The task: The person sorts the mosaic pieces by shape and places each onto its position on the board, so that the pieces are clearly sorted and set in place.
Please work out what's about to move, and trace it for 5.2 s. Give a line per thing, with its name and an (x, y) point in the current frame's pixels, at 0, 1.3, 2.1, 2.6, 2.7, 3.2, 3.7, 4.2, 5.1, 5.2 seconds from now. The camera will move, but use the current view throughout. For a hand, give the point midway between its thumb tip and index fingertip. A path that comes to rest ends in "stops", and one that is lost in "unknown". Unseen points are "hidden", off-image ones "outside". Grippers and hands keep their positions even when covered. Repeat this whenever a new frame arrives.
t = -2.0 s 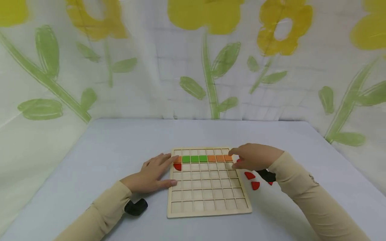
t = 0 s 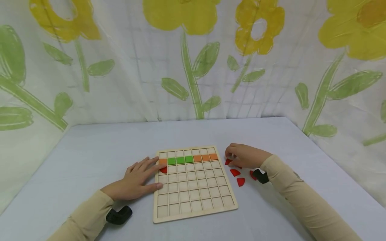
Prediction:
red quarter-circle mosaic piece: (228, 161) (195, 155) (170, 169) stops
right hand: (225, 164) (193, 159) (167, 172) (166, 171) (166, 171) (167, 170) (189, 157) (232, 164) stops

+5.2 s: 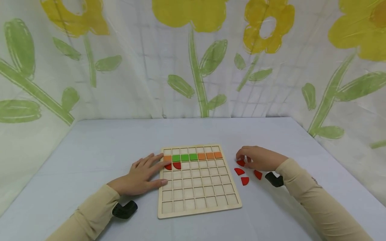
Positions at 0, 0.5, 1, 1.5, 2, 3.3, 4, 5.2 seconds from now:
red quarter-circle mosaic piece: (241, 163) (224, 155) (187, 162) (185, 166) stops
right hand: (239, 164) (220, 159) (182, 167) (179, 169) (181, 169) (184, 166) (231, 170) (235, 173)

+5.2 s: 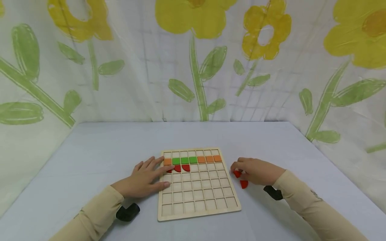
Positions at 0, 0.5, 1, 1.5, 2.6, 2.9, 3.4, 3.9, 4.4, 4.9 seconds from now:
red quarter-circle mosaic piece: (238, 174) (239, 171) (237, 169) (238, 170) (195, 168) stops
right hand: (235, 176) (235, 174) (233, 173) (235, 174) (194, 172) (192, 170) (191, 170) (206, 165) (239, 179) (237, 184)

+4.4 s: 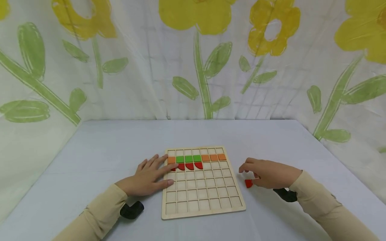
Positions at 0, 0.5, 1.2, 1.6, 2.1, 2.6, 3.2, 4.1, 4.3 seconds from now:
red quarter-circle mosaic piece: (249, 183) (246, 182) (243, 178) (243, 180) (242, 178) (242, 177) (225, 161) (206, 165) (207, 165)
right hand: (244, 179) (241, 183) (239, 181) (241, 181) (240, 181) (240, 178) (222, 165) (203, 167) (203, 167)

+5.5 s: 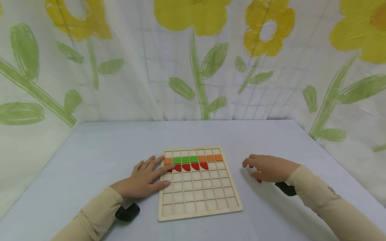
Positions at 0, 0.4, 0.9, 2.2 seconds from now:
red quarter-circle mosaic piece: (259, 180) (259, 177) (253, 178) (212, 166)
right hand: (246, 173) (253, 181) (250, 180) (210, 169)

